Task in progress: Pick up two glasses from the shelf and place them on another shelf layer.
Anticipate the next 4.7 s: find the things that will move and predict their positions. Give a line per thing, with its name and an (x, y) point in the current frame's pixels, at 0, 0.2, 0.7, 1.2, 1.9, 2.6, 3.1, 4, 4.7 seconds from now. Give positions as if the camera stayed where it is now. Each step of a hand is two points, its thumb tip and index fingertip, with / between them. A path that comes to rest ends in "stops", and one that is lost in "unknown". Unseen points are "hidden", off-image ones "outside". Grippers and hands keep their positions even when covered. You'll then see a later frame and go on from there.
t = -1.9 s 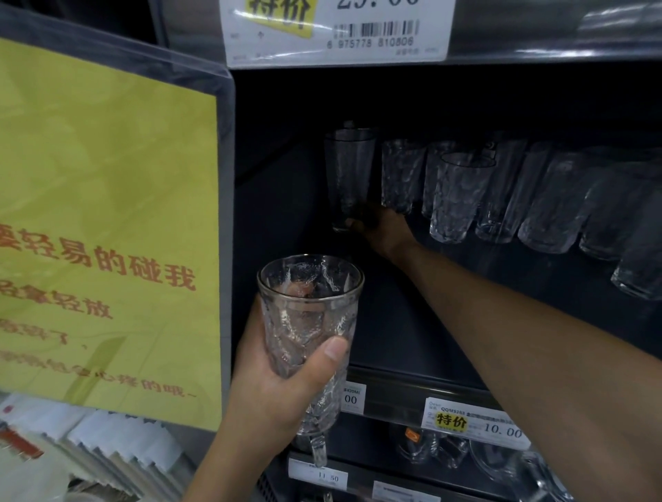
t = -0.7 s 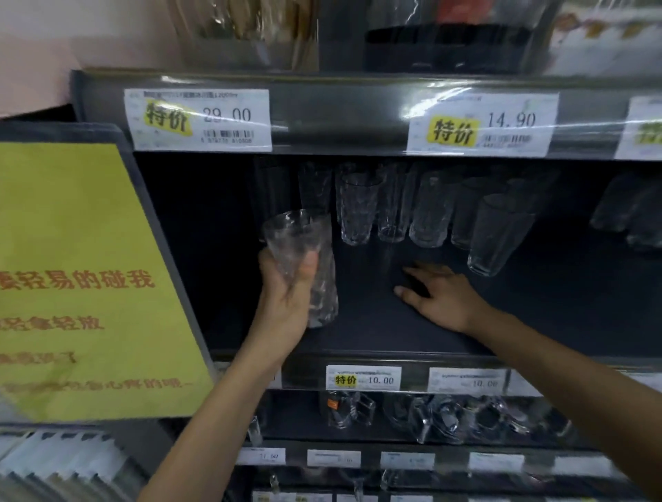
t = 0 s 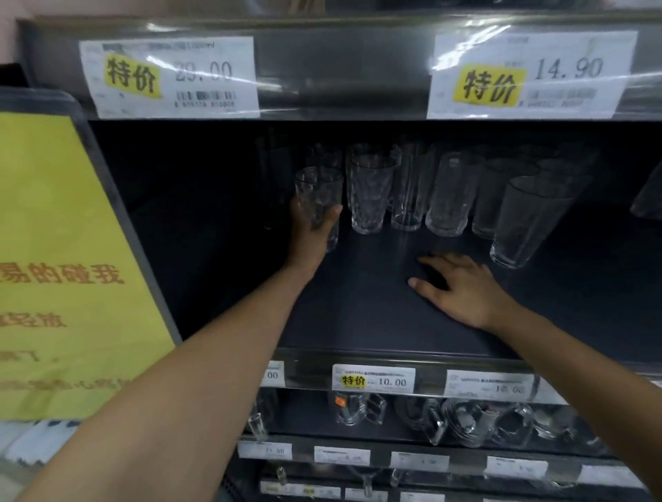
diamond-patterned glass: (319, 207) (324, 203) (327, 194) (325, 190) (322, 191) stops
left hand: (336, 207)/(305, 193) (338, 207)/(307, 200) (339, 192)/(311, 191) (336, 188)/(311, 187) (333, 189)/(311, 195) (325, 243)/(330, 249) (450, 286)/(463, 279) outside outside
right hand: (411, 278)/(416, 254) (411, 278)/(416, 256) (411, 278)/(415, 257) (411, 279)/(416, 257) (411, 279)/(415, 255) (411, 279)/(418, 257) (615, 352)/(604, 332) unknown

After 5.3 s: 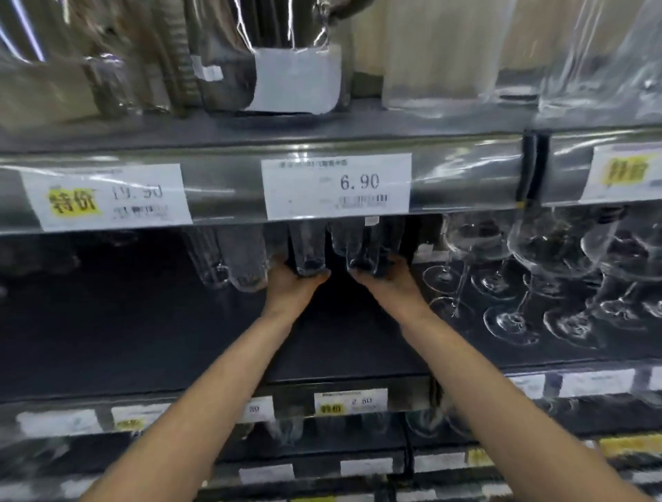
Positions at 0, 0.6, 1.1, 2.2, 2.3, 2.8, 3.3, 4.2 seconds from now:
faceted clear glass: (308, 240) (304, 235) (304, 277) outside outside outside outside outside
tall glass with red and white label: (365, 240) (356, 230) (374, 256) outside outside outside outside outside
left hand: (331, 270)/(308, 251) (332, 242)/(307, 243) (334, 299)/(315, 281) outside unknown
right hand: (349, 271)/(368, 256) (347, 258)/(368, 241) (356, 282)/(361, 274) outside outside outside outside outside

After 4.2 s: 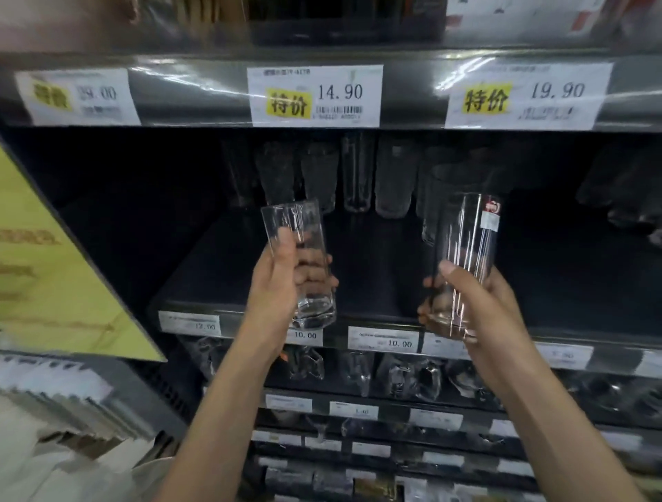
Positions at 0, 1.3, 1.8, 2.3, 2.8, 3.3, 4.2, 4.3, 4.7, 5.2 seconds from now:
faceted clear glass: (301, 264) (257, 256) (247, 256) (243, 255) (246, 255) (250, 256) (448, 261) (476, 263) (547, 259) (561, 226)
tall glass with red and white label: (464, 265) (359, 212) (355, 194) (355, 189) (355, 188) (357, 188) (363, 186) stops
left hand: (285, 231)/(316, 240) (249, 224)/(266, 234) (231, 221)/(262, 233) (231, 224)/(259, 230) (233, 225)/(261, 230) (238, 224)/(262, 236) (476, 244)/(453, 234) (502, 247)/(481, 234) (575, 245)/(536, 231) (591, 231)/(546, 208)
right hand: (442, 267)/(441, 258) (332, 222)/(364, 211) (337, 210)/(366, 205) (340, 215)/(365, 212) (343, 214)/(364, 209) (342, 214)/(360, 212) (552, 305)/(547, 276) (581, 302)/(570, 274) (620, 286)/(599, 258) (616, 284)/(594, 256)

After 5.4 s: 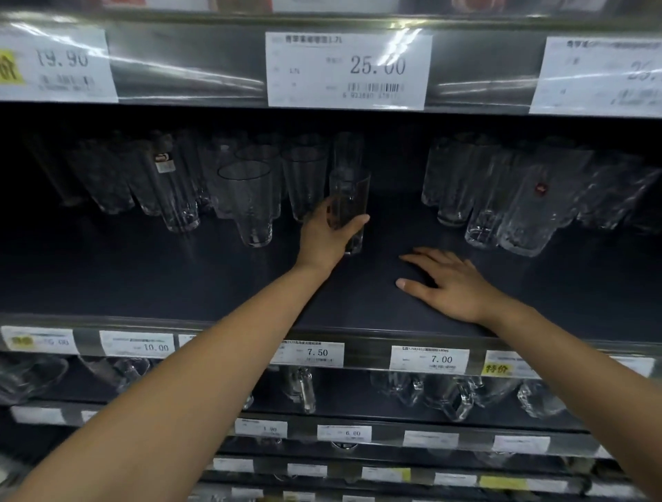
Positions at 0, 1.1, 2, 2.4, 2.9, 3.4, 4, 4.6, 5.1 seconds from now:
faceted clear glass: (349, 210) (347, 184) stops
left hand: (366, 218)/(339, 202) (344, 203)/(339, 210) (344, 201)/(337, 208) (341, 200)/(335, 210) (342, 199)/(333, 210) (342, 198)/(333, 209) (355, 243)/(354, 233) (478, 255)/(464, 260) (502, 218)/(479, 210)
right hand: (399, 280)/(399, 253) (400, 281)/(398, 254) (399, 281)/(397, 253) (400, 281)/(398, 254) (399, 280)/(397, 253) (399, 280)/(397, 254) (401, 280)/(406, 259) (542, 257)/(547, 255) (548, 238)/(564, 231)

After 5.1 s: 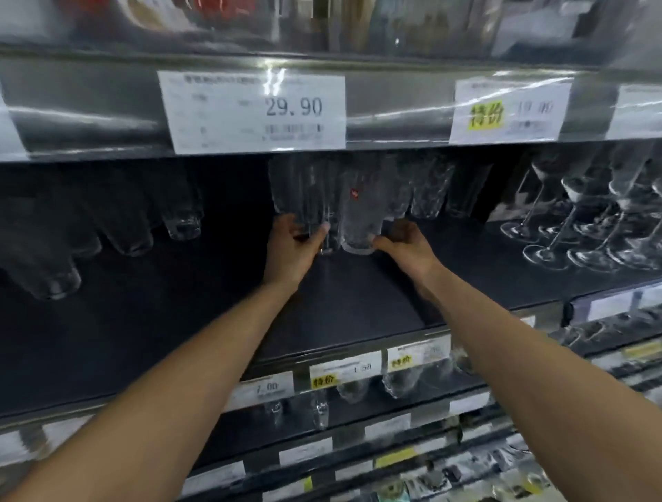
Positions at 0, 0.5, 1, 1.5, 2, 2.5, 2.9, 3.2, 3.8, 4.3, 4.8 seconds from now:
smooth cylindrical glass: (323, 209) (323, 206) (315, 220) (117, 319) hidden hidden outside outside outside outside outside
textured glass with red sticker: (363, 207) (364, 209) (375, 210) (293, 286) outside outside outside outside outside outside outside
left hand: (327, 225)/(308, 219) (339, 221)/(317, 206) (338, 253)/(321, 249) (169, 296)/(123, 292) unknown
right hand: (369, 238)/(383, 230) (351, 235)/(364, 214) (353, 248)/(356, 221) (271, 302)/(265, 274) outside unknown

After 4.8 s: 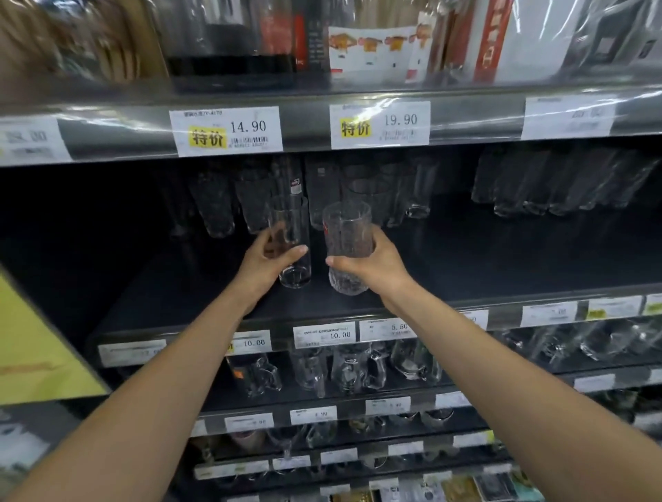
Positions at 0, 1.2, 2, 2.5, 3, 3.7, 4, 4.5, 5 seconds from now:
smooth cylindrical glass: (291, 241) (291, 227) (291, 222) (292, 221) (291, 221) (290, 220) (290, 219) (287, 218) (284, 216)
textured glass with red sticker: (349, 247) (328, 220) (328, 214) (326, 210) (326, 210) (326, 210) (326, 210) (324, 210) (321, 208)
left hand: (306, 248)/(289, 224) (305, 249)/(281, 237) (300, 247)/(280, 237) (302, 246)/(286, 243) (302, 246)/(287, 244) (302, 243)/(284, 244) (300, 244)/(283, 242) (301, 249)/(291, 244) (273, 268)/(277, 262)
right hand: (325, 261)/(349, 229) (327, 245)/(344, 244) (337, 241)/(339, 246) (339, 239)/(340, 243) (345, 242)/(347, 242) (345, 241)/(348, 241) (345, 241)/(348, 241) (341, 241)/(343, 243) (332, 268)/(334, 265)

